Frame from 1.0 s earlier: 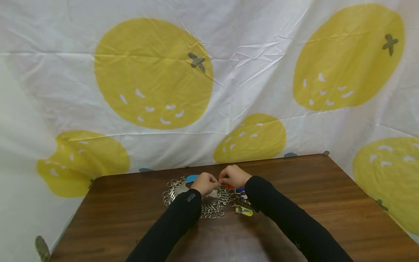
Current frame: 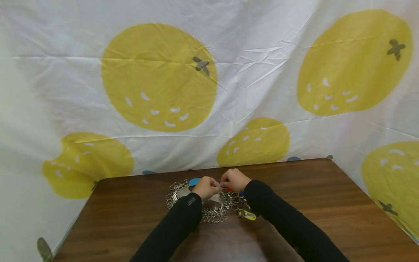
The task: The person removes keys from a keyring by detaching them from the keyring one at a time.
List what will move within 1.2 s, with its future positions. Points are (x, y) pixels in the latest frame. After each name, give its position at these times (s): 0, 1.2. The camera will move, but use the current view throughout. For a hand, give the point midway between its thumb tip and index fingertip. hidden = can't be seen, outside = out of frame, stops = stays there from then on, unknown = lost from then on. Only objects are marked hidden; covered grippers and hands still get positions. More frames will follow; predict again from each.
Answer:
key with red tag: (228, 189) (278, 193)
right hand: (217, 183) (263, 180)

